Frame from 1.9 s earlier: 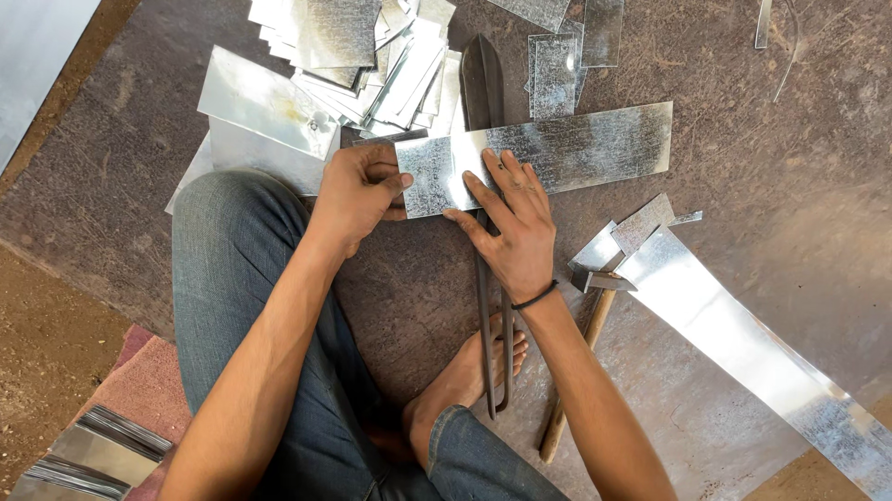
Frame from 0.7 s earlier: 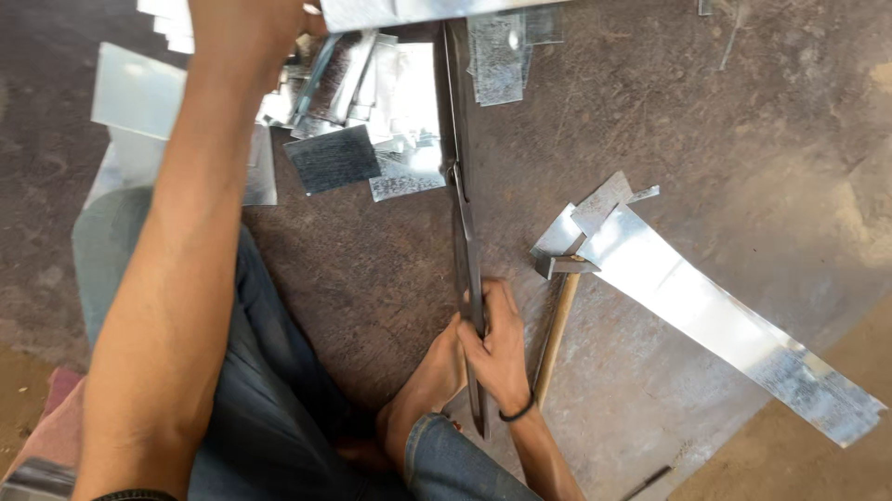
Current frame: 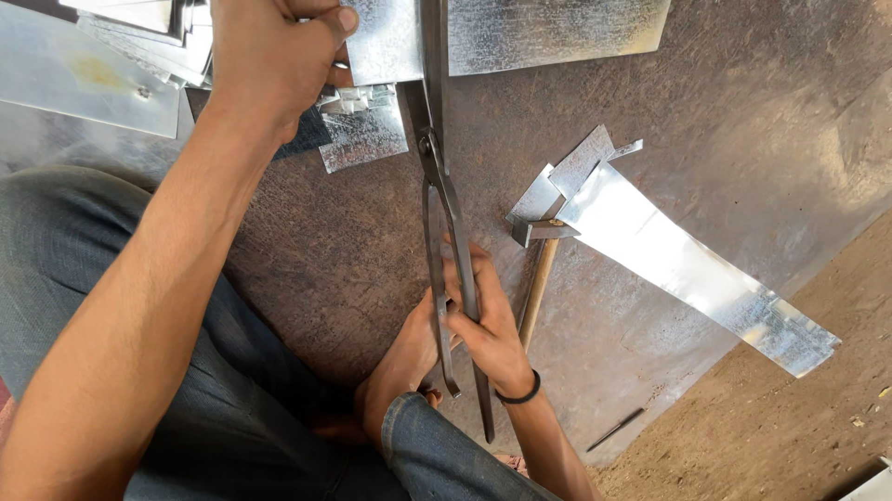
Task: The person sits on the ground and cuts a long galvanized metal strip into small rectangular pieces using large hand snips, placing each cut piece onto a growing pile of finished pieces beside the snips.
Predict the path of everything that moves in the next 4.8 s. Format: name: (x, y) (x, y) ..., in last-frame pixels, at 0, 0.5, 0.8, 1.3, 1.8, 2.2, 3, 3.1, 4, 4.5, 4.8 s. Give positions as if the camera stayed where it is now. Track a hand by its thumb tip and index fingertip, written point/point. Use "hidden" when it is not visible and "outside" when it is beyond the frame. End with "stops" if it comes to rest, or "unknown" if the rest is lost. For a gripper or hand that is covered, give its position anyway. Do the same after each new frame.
large iron hand snips: (443, 195) (425, 186) (407, 178) (413, 189) (413, 189) (413, 189) (413, 189) (413, 189) (442, 192) (443, 186) (437, 181)
short galvanized metal strip: (509, 33) (479, 52) (530, 17) (544, 5) (422, 127) (424, 124) (425, 121) (426, 121) (469, 59) (494, 23) (495, 33)
small rectangular metal template: (383, 42) (367, 58) outside outside (309, 154) (321, 154) (326, 151) (327, 150) (361, 77) (383, 30) (378, 37)
left hand: (350, 12)/(344, 35) (335, 4)/(338, 32) outside outside (286, 154)/(281, 129) (294, 161)/(292, 135) (308, 157)/(313, 137) (307, 157)/(312, 136) unknown
right hand: (451, 313)/(451, 246) (421, 253)/(427, 260) (411, 265)/(436, 250) (485, 63)/outside (381, 197)/(383, 146) (363, 207)/(366, 155) (365, 199)/(380, 153) (363, 199)/(381, 152) (448, 312)/(446, 268) (448, 310)/(445, 261) (435, 259)/(433, 257)

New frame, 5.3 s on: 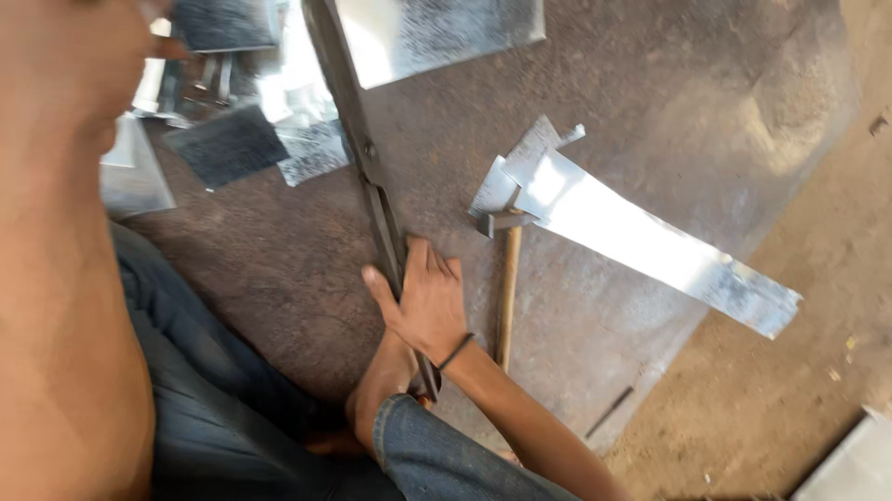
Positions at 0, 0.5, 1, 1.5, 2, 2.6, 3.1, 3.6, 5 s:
large iron hand snips: (378, 188) (371, 185) (371, 185) (371, 185) (371, 185) (371, 185) (382, 183) (402, 182) (377, 177)
short galvanized metal strip: (446, 33) (452, 18) (491, 37) (480, 61) (472, 75) (474, 82) outside (404, 29) (421, 12)
small rectangular metal template: (223, 24) outside (362, 58) (374, 82) (372, 92) (383, 92) outside (326, 46) hidden
left hand: (157, 11)/outside outside (335, 62)/(334, 36) (345, 81)/(344, 73) (355, 80)/(343, 86) (361, 77)/(360, 71) outside (294, 7)/(290, 20) unknown
right hand: (383, 263)/(408, 247) (466, 50)/(561, 4) (617, 17)/(605, 18) (594, 45)/(589, 38) (584, 61)/(579, 61) (580, 73)/(576, 78) (406, 294)/(411, 272) (441, 321)/(432, 285) (425, 69)/(514, 19)

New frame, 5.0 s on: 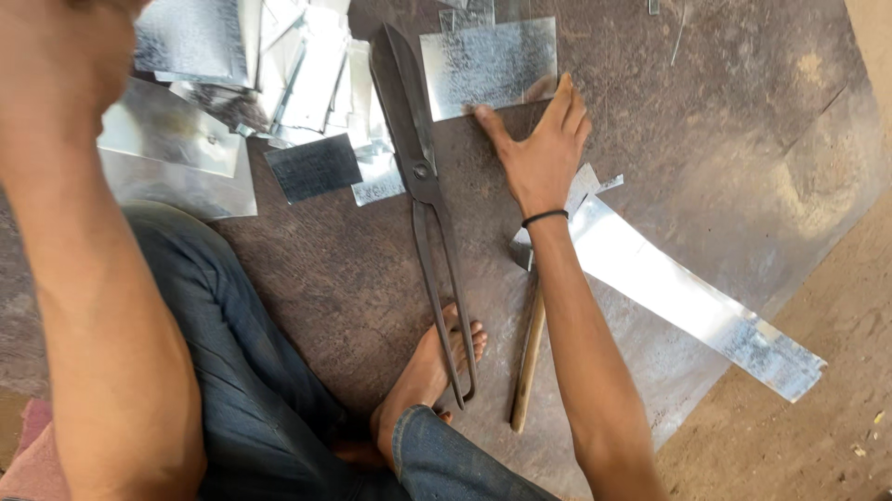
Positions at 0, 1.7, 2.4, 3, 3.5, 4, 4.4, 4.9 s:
large iron hand snips: (426, 205) (453, 203) (455, 208) (436, 203) (417, 199) stops
short galvanized metal strip: (489, 67) hidden (471, 96) (466, 99) (470, 63) (498, 121) (499, 133) (491, 140)
small rectangular metal template: hidden hidden (406, 101) (385, 100) (423, 112) (461, 124) (464, 136) (453, 140)
right hand: (483, 113)/(569, 78) (468, 336)/(463, 295) (458, 313)/(465, 270) (435, 279)/(448, 287) (445, 106)/(525, 55) (536, 133)/(533, 110) (471, 185)/(540, 110) (470, 183)/(518, 127)

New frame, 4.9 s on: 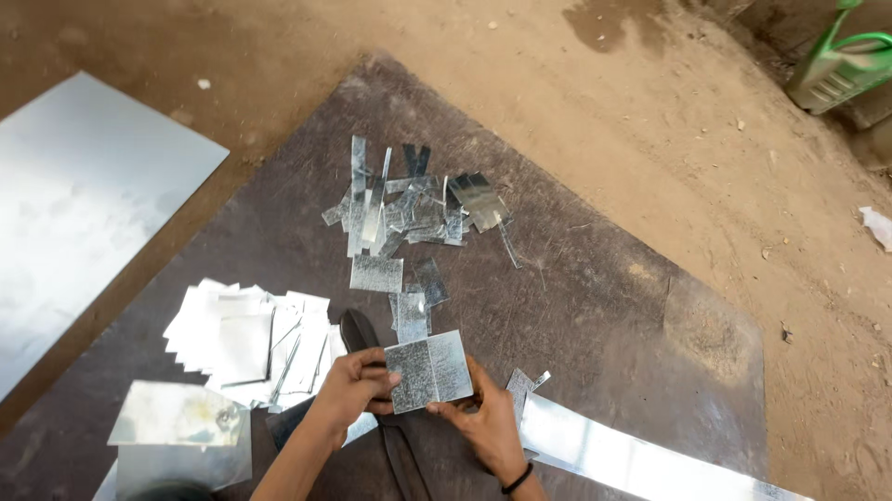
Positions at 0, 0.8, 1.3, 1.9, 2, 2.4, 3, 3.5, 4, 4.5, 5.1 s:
large iron hand snips: (386, 417) (400, 386) (417, 419) (415, 414) (416, 414) (411, 428) (420, 471) stops
short galvanized metal strip: (439, 369) (312, 260) (374, 325) (396, 325) (406, 329) (400, 318) stops
small rectangular metal template: (411, 376) (289, 277) (356, 331) (361, 334) (360, 340) (312, 304) (190, 337) (240, 411) (241, 408) (249, 416) (320, 476)
long galvanized metal strip: (655, 466) (655, 466) (655, 466) (655, 466) (655, 466) (655, 466) (714, 500) outside outside (621, 381) (575, 378)
left hand: (398, 376)/(399, 365) (279, 290)/(249, 269) (343, 332)/(338, 318) (349, 333)/(347, 315) (350, 331)/(344, 321) (312, 308)/(313, 288) (187, 337)/(160, 317) (229, 419)/(215, 395) (236, 410)/(224, 385) (241, 412)/(232, 392) (330, 456)/(310, 444)
right hand: (431, 407)/(457, 354) (433, 453)/(446, 400) outside (426, 497)/outside (424, 491)/outside outside/(423, 491) (538, 455)/(559, 394) (558, 433)/(571, 409) (538, 422)/(530, 427) (393, 446)/(421, 466) (390, 447)/(391, 424)

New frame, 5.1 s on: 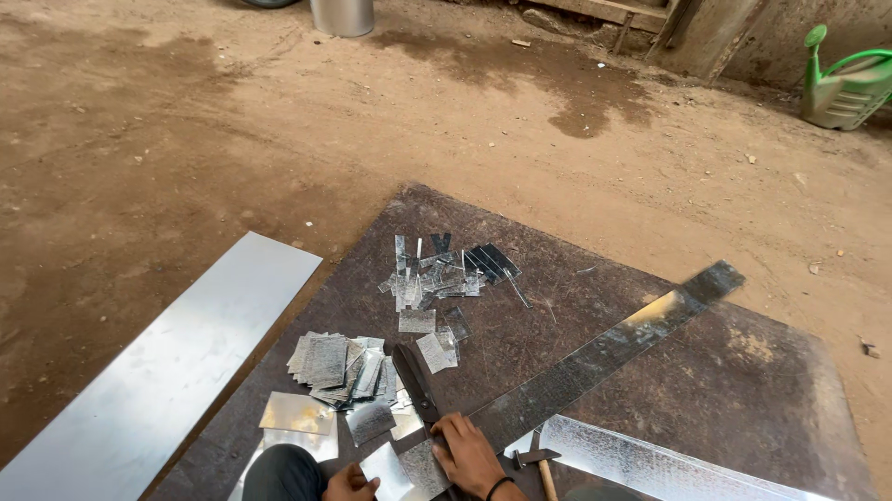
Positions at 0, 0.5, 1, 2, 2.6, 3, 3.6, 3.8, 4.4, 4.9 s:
large iron hand snips: (422, 401) (422, 401) (422, 401) (422, 401) (422, 401) (442, 414) (442, 406) (441, 406) (451, 428) (438, 435)
small rectangular metal template: (386, 472) (403, 464) (403, 466) (398, 474) (390, 411) (395, 331) (409, 365) (411, 363) (416, 369) (336, 365)
long galvanized metal strip: (571, 379) (572, 371) (560, 361) (533, 379) (518, 353) (515, 311) (519, 326) (514, 327) (523, 325) (524, 323)
left hand: (392, 455)/(379, 450) (401, 450)/(395, 441) (393, 464)/(384, 444) (389, 480)/(390, 466) (383, 411)/(374, 400) (389, 329)/(389, 316) (398, 367)/(398, 359) (402, 365)/(404, 356) (408, 369)/(404, 362) (324, 363)/(316, 352)
right hand: (435, 448)/(436, 432) (432, 494)/(433, 448) (426, 495)/(423, 457) (418, 494)/(414, 461) (442, 496)/(453, 465) outside outside outside (459, 479)/outside (461, 403)/(468, 376)

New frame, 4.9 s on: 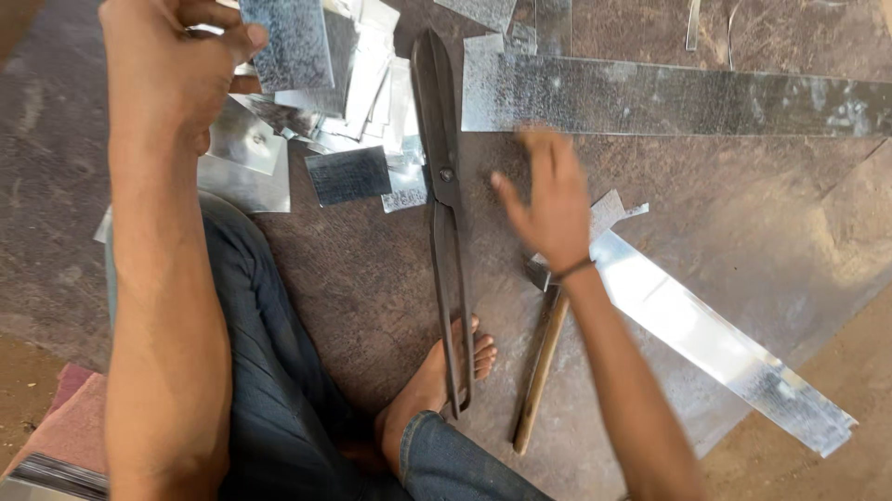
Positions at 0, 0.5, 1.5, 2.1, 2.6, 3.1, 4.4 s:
large iron hand snips: (446, 209) (446, 209) (441, 209) (460, 254) (462, 221) (461, 219) (431, 215)
small rectangular metal template: (286, 42) (360, 109) (415, 158) (413, 58) (429, 95) (431, 101) (317, 44)
long galvanized metal strip: (683, 97) (667, 124) (658, 147) (662, 90) (653, 109) (645, 116) (645, 116)
left hand: (255, 26)/outside (338, 119)/(328, 88) (396, 159)/(390, 134) (392, 60)/(387, 34) (409, 96)/(407, 69) (414, 104)/(411, 85) (294, 48)/(279, 4)
right hand: (497, 177)/(524, 138) (483, 175)/(510, 70) (443, 313)/(459, 289) (472, 386)/(478, 358) (471, 357)/(480, 330) (468, 340)/(477, 293) (456, 271)/(476, 250)

